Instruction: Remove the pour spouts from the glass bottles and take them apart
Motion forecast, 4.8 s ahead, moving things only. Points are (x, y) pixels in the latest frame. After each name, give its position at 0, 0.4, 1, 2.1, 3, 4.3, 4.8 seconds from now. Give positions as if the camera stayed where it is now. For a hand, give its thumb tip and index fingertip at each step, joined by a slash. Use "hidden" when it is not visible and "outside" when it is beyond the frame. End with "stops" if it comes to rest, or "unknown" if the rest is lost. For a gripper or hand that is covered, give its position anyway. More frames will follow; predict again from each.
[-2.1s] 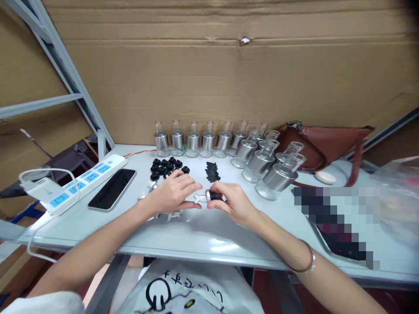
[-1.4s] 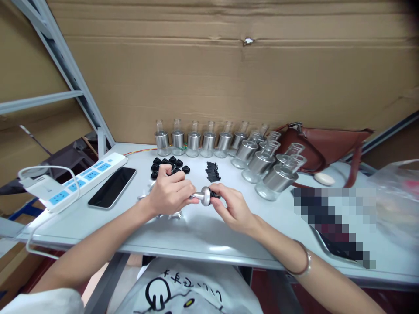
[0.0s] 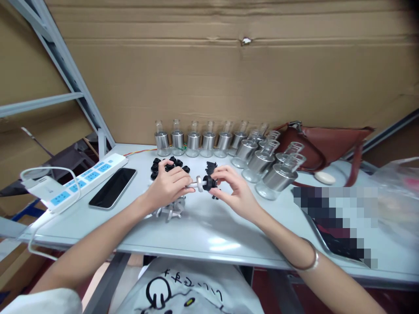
silver metal pour spout: (198, 184) (199, 190) (206, 188) (203, 192) (200, 191) (200, 189) (198, 194)
black ribbed stopper: (208, 183) (209, 193) (214, 186) (210, 192) (208, 193) (206, 188) (205, 193)
left hand: (196, 187)/(190, 186) (196, 178)/(181, 199) (200, 196)/(199, 193) (195, 197)/(202, 198) (200, 186)/(192, 191) (198, 186)/(195, 192) (196, 186)/(190, 196)
right hand: (208, 187)/(209, 182) (211, 195)/(211, 200) (215, 180)/(212, 189) (211, 184)/(212, 204) (206, 198)/(207, 191) (214, 191)/(206, 190) (213, 195)/(204, 197)

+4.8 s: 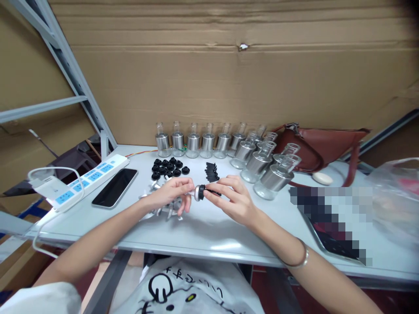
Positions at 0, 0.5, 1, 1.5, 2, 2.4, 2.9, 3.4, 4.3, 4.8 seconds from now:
silver metal pour spout: (196, 193) (194, 196) (201, 190) (200, 191) (199, 190) (202, 197) (204, 198) (205, 203) (200, 194) (199, 193)
black ribbed stopper: (203, 192) (200, 195) (210, 193) (208, 191) (209, 190) (211, 196) (211, 198) (212, 204) (208, 194) (207, 194)
left hand: (195, 186)/(189, 196) (196, 186)/(189, 200) (197, 192)/(195, 203) (196, 189)/(195, 204) (201, 194)/(200, 201) (203, 199)/(199, 208) (201, 200)/(201, 204) (200, 205)/(205, 202) (196, 197)/(197, 200) (196, 196)/(191, 204)
right hand: (211, 194)/(202, 196) (211, 198)/(198, 200) (209, 202)/(207, 190) (216, 191)/(208, 192) (210, 193)/(209, 187) (212, 196)/(213, 197) (212, 191)/(220, 205) (213, 196)/(222, 210) (212, 197)/(204, 191) (211, 197)/(204, 195)

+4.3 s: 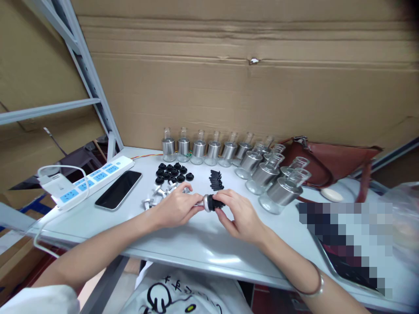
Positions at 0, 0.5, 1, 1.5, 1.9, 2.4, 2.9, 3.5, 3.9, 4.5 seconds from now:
silver metal pour spout: (205, 202) (204, 202) (169, 158) (160, 163) (166, 171) (174, 190) hidden hidden hidden hidden
black ribbed stopper: (213, 203) (213, 204) (211, 194) (188, 166) (183, 170) hidden hidden hidden hidden hidden
pile of silver pour spouts: (164, 195) (164, 195) (164, 195) (164, 195) (164, 195) (164, 195) (171, 207) (169, 205) (169, 204) (164, 203)
left hand: (201, 205)/(201, 209) (202, 205)/(195, 212) (169, 161)/(165, 164) (156, 167)/(157, 167) (163, 175)/(164, 174) (173, 200)/(174, 198) (169, 234)/(178, 185) (168, 226)/(177, 186) (168, 225)/(174, 180) (221, 308)/(236, 296)
right hand: (218, 207)/(210, 200) (217, 207)/(210, 204) (217, 199)/(211, 197) (192, 167)/(187, 167) (189, 170)/(183, 169) (187, 197)/(183, 194) (168, 233)/(179, 184) (165, 228)/(173, 183) (182, 234)/(177, 184) (193, 204)/(191, 202)

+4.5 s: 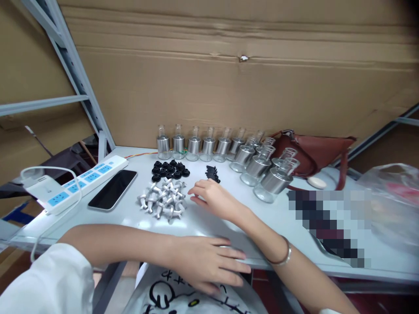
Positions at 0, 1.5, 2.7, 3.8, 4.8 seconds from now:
silver metal pour spout: hidden (197, 178) (207, 200) (209, 199) (205, 201)
left hand: (225, 297)/(239, 283) (227, 220)/(230, 220) (212, 211)/(212, 209) (222, 205)/(222, 224) (217, 208)/(214, 225)
right hand: (192, 199)/(190, 198) (201, 179)/(199, 182) (207, 190)/(201, 194) (204, 186)/(217, 191) (211, 190)/(211, 192)

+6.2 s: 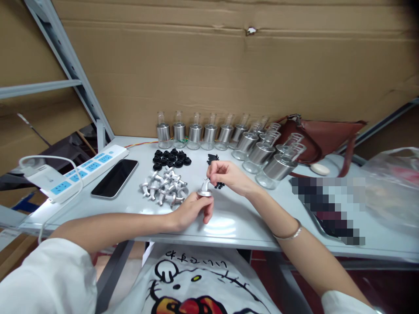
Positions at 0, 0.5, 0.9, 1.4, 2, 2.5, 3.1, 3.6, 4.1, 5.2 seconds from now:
silver metal pour spout: (204, 188) (204, 189) (205, 190) (205, 190) (205, 189) (209, 182) (216, 163) (214, 165) (212, 166) (205, 171)
black ribbed stopper: hidden hidden hidden hidden hidden hidden hidden (181, 153) (195, 171) (194, 173)
left hand: (214, 200)/(208, 213) (213, 198)/(207, 212) (215, 200)/(206, 215) (215, 199)/(207, 216) (213, 198)/(207, 214) (225, 213)/(210, 223) (180, 153)/(184, 148) (183, 154)/(184, 152) (191, 176)/(188, 169) (192, 179)/(192, 171)
right hand: (207, 179)/(215, 179) (209, 176)/(196, 170) (213, 184)/(203, 184) (215, 183)/(206, 184) (213, 183)/(205, 182) (211, 180)/(208, 178) (219, 158)/(217, 159) (214, 161)/(215, 162) (215, 164)/(216, 164) (207, 170)/(206, 167)

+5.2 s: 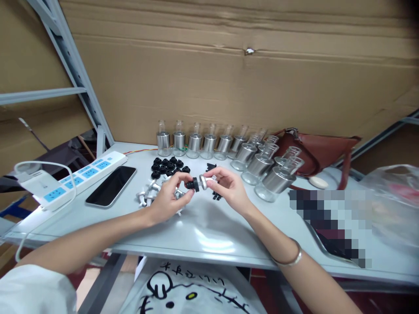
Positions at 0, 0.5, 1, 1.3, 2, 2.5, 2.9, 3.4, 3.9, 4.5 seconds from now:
silver metal pour spout: (204, 182) (204, 183) (203, 186) (204, 190) (202, 188) (199, 191) (198, 190) (198, 192) (198, 189) (197, 185)
left hand: (190, 190)/(191, 182) (191, 189)/(192, 181) (190, 190)/(194, 184) (191, 193)/(194, 188) (190, 192)/(193, 185) (193, 195)/(193, 188) (192, 194)/(195, 191) (192, 198)/(197, 194) (194, 192)/(195, 192) (190, 189)/(191, 188)
right hand: (206, 182)/(206, 179) (206, 184)/(206, 182) (205, 186)/(206, 185) (205, 187)/(206, 187) (205, 190)/(203, 189) (206, 194)/(199, 200) (208, 195)/(198, 197) (200, 191)/(202, 195) (198, 188)/(202, 192) (203, 185)/(198, 183)

